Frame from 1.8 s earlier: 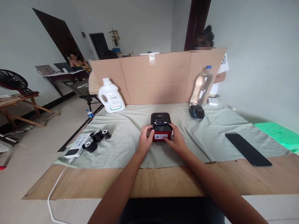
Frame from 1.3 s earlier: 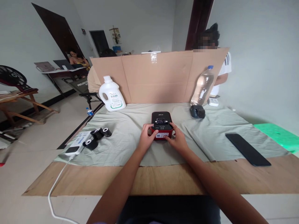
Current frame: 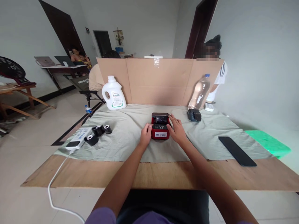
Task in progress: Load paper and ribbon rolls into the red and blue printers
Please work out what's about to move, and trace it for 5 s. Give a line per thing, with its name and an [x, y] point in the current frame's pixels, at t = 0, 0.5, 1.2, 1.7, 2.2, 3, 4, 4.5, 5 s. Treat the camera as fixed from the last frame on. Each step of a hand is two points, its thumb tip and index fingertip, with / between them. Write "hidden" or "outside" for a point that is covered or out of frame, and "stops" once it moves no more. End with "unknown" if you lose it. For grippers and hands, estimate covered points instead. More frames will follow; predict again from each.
thin black roll with loose strip: hidden [160, 117] hidden hidden hidden [116, 111] [112, 120] stops
black ribbon roll with white core: [107, 129] [107, 129] [107, 129] [107, 129] [107, 129] [107, 129] [106, 126] [139, 118] [158, 122]
right hand: [167, 124]/[168, 116] [167, 117]/[162, 117] [161, 121]/[157, 120] [159, 121]/[158, 121] [163, 121]/[160, 124] [119, 114]/[120, 111] [104, 129]/[106, 126] [136, 110]/[135, 115] [155, 117]/[152, 117]

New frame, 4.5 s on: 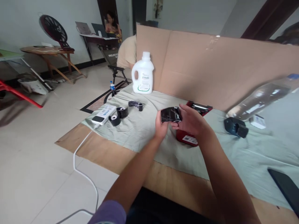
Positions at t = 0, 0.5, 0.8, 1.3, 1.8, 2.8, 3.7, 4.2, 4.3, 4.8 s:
black ribbon roll with white core: [171, 114] [196, 127] [203, 118] [201, 118] [204, 117] [205, 115] [208, 114] [208, 114] [207, 114] [200, 116]
left hand: [170, 118]/[169, 111] [190, 122]/[193, 120] [200, 108]/[198, 106] [206, 116]/[206, 104] [204, 123]/[211, 97] [196, 125]/[198, 103] [196, 122]/[199, 111] [199, 123]/[200, 110] [200, 123]/[200, 110] [199, 121]/[199, 107]
right hand: [176, 106]/[173, 111] [195, 120]/[189, 118] [204, 113]/[198, 116] [211, 107]/[201, 109] [216, 104]/[198, 111] [215, 108]/[210, 109] [220, 107]/[215, 108] [218, 107]/[213, 109] [217, 108]/[211, 111] [206, 120]/[200, 115]

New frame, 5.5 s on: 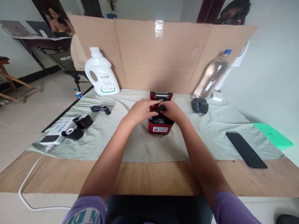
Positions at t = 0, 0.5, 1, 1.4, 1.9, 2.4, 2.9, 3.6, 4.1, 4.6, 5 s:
red printer with black lid: [160, 120] [160, 120] [160, 120] [162, 119] [161, 120] [161, 119] [161, 118] [151, 109] [114, 94] [110, 96] [110, 96]
black ribbon roll with white core: [161, 108] [161, 110] [166, 112] [168, 113] [164, 110] [163, 109] hidden hidden hidden hidden hidden
left hand: [156, 113]/[161, 102] [156, 108]/[160, 108] [162, 110]/[164, 111] [164, 111]/[164, 115] [162, 104]/[164, 105] [152, 112]/[150, 102] [149, 112]/[151, 111] [141, 108]/[144, 105] [103, 92]/[104, 92] unknown
right hand: [163, 111]/[158, 109] [162, 112]/[159, 110] [173, 113]/[168, 113] [174, 95]/[173, 91] [171, 112]/[170, 104] [172, 113]/[168, 106] [172, 118]/[169, 111] [148, 120]/[157, 100] unknown

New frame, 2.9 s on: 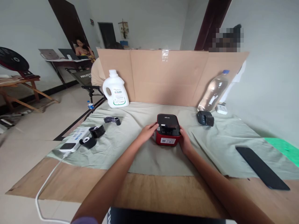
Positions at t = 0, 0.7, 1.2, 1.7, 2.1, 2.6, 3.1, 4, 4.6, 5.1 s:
red printer with black lid: [168, 130] [158, 121] [124, 106] [121, 108] stops
small dark blue printer: [205, 118] [205, 118] [205, 118] [205, 118] [205, 118] [206, 119] [193, 118] [163, 132] [163, 133] [164, 135]
left hand: [157, 124]/[158, 123] [150, 120]/[153, 117] [117, 105]/[117, 104] unknown
right hand: [179, 130]/[176, 123] [156, 131]/[165, 113] unknown

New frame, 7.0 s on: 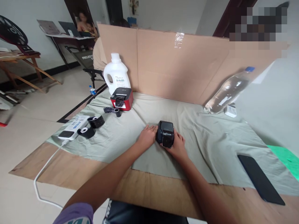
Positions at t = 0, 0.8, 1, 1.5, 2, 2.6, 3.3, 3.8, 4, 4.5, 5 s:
small dark blue printer: [165, 134] [164, 133] [164, 134] [166, 136] [166, 135] [164, 133] [164, 132] [163, 140] stops
glossy black roll with white core: hidden hidden hidden hidden [166, 130] [166, 130] [166, 128] [162, 121] [159, 123] [154, 124] [154, 125]
left hand: [155, 134]/[159, 128] [154, 132]/[160, 126] [154, 131]/[159, 123] [155, 131]/[160, 121] [155, 133]/[160, 120] [155, 133]/[161, 120] [155, 132]/[161, 121] [147, 119]/[150, 115] [153, 124]/[151, 113] [152, 125]/[153, 116] [151, 123]/[152, 120]
right hand: [162, 144]/[172, 128] [162, 144]/[172, 128] [162, 144]/[171, 128] [162, 144]/[171, 128] [162, 143]/[170, 128] [173, 143]/[171, 130] [168, 128]/[167, 125] [168, 120]/[168, 120] [163, 123]/[164, 123] [155, 124]/[159, 127] [156, 122]/[155, 124]

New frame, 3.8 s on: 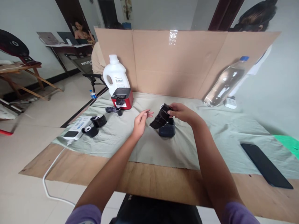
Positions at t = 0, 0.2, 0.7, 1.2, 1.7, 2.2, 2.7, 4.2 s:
glossy black roll with white core: [162, 114] [159, 116] [155, 118] [155, 119] [154, 120] [153, 118] [149, 118] [149, 120]
left hand: [147, 113]/[151, 110] [154, 117]/[151, 108] [153, 119]/[153, 110] [152, 118]/[153, 115] [154, 121]/[153, 116] [153, 120]/[152, 115] [152, 121]/[144, 122] [149, 122]/[151, 119]
right hand: [168, 113]/[168, 112] [163, 115]/[165, 116] [156, 117]/[160, 121] [157, 116]/[156, 118] [157, 120]/[155, 120] [155, 118]/[156, 123] [151, 122]/[150, 119] [151, 123]/[149, 116]

